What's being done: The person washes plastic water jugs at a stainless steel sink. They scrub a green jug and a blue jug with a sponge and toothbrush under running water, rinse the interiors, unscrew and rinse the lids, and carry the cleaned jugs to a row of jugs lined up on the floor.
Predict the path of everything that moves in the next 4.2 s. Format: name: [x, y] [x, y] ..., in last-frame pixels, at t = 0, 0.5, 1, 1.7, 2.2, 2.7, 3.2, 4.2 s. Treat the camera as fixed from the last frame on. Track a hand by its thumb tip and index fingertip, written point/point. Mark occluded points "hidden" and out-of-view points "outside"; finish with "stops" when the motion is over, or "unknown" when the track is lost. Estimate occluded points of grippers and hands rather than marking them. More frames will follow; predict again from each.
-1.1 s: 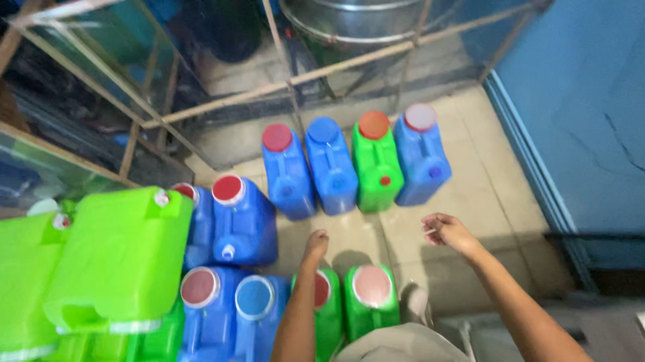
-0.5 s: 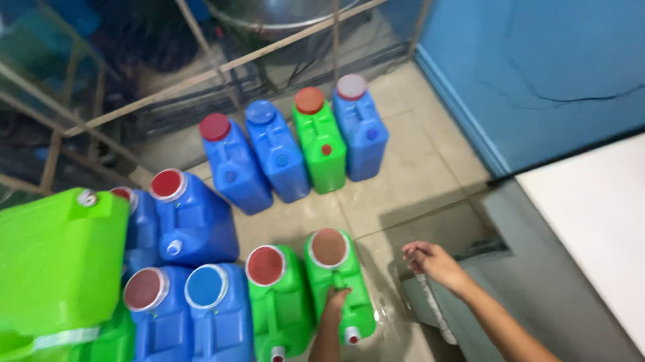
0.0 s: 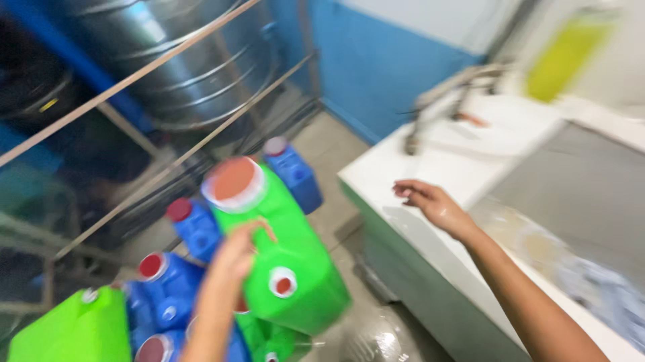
green jug with brown lid: [277, 256] [525, 63] outside outside outside outside outside [635, 266]
left hand: [262, 224]/[269, 230] outside outside outside outside outside outside [634, 228]/[626, 230]
right hand: [411, 196]/[400, 190] outside outside outside outside outside outside outside

